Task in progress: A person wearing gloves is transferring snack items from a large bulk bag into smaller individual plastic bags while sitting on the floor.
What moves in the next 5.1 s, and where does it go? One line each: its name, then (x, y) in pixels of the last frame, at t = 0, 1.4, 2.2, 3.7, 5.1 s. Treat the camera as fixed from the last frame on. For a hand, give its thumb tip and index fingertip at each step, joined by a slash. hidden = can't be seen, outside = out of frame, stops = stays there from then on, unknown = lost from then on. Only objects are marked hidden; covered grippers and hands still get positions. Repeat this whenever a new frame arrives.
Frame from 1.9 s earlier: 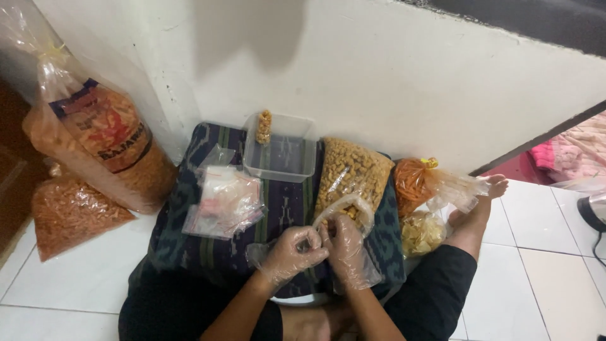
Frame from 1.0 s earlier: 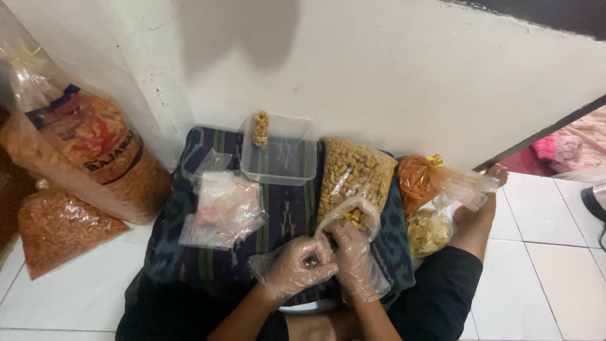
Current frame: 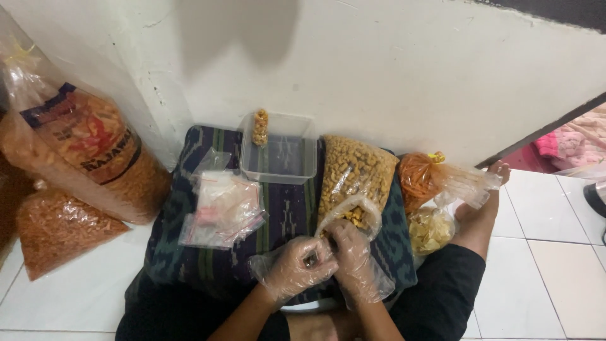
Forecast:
right hand: (324, 239)/(326, 229) (325, 240)/(326, 230) (325, 237)/(325, 230) (326, 239)/(326, 228) (336, 234)/(332, 224)

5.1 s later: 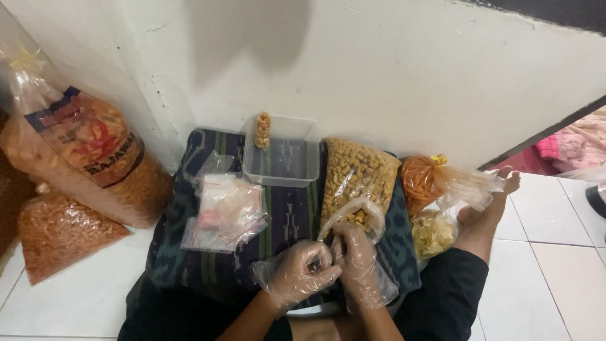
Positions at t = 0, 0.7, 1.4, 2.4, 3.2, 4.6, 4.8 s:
right hand: (339, 238)/(335, 228) (337, 236)/(336, 224) (328, 244)/(327, 229) (334, 239)/(330, 233) stops

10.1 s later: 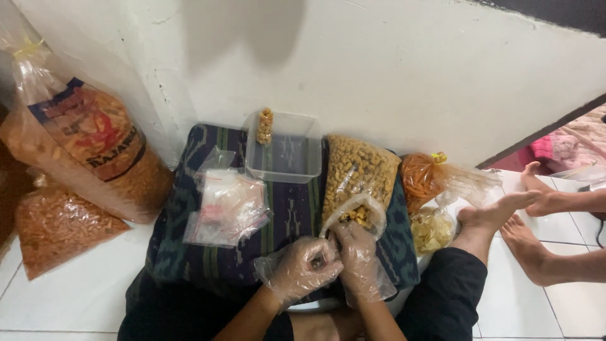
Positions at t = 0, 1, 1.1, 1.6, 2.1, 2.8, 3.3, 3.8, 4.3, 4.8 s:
small clear plastic bag: (317, 260) (320, 258) (319, 257) (316, 260) (315, 254) (314, 253) (316, 252) (314, 251) (320, 249) (323, 254)
left hand: (341, 263)/(326, 266) (345, 262)/(338, 261) (344, 264)/(338, 260) (343, 265)/(340, 261) (340, 259)/(332, 255) (340, 253)/(333, 252) (341, 255)/(335, 254) (338, 250)/(331, 248) (347, 252)/(343, 248) (349, 256)/(338, 255)

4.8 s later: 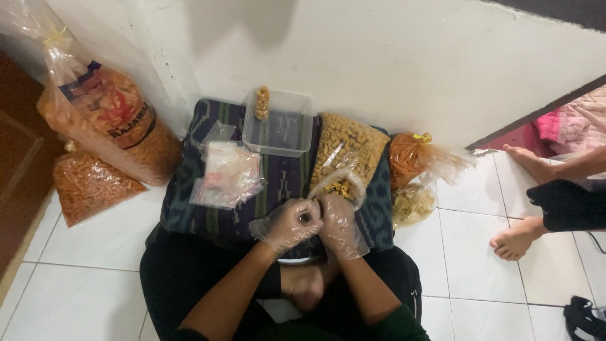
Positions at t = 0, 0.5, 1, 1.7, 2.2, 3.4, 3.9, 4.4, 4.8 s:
right hand: (311, 203)/(319, 198) (313, 202)/(319, 203) (319, 196)/(321, 195) (299, 220)/(303, 211) (323, 199)/(327, 196) (324, 203)/(326, 199) stops

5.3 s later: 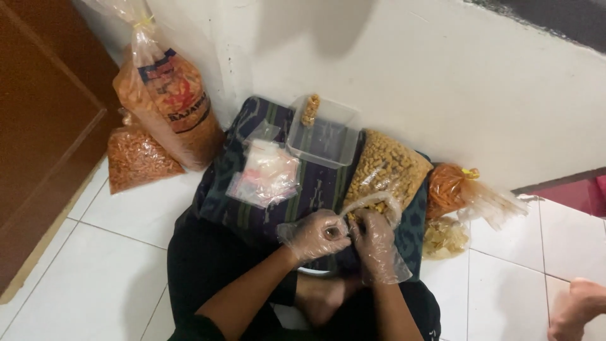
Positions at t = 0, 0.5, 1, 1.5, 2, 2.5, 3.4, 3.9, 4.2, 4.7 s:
left hand: (352, 242)/(343, 233) (352, 237)/(341, 235) (351, 236)/(342, 237) (351, 235)/(349, 236) (353, 240)/(352, 235) (352, 245)/(342, 239) (352, 245)/(340, 237) (349, 248)/(337, 242) stops

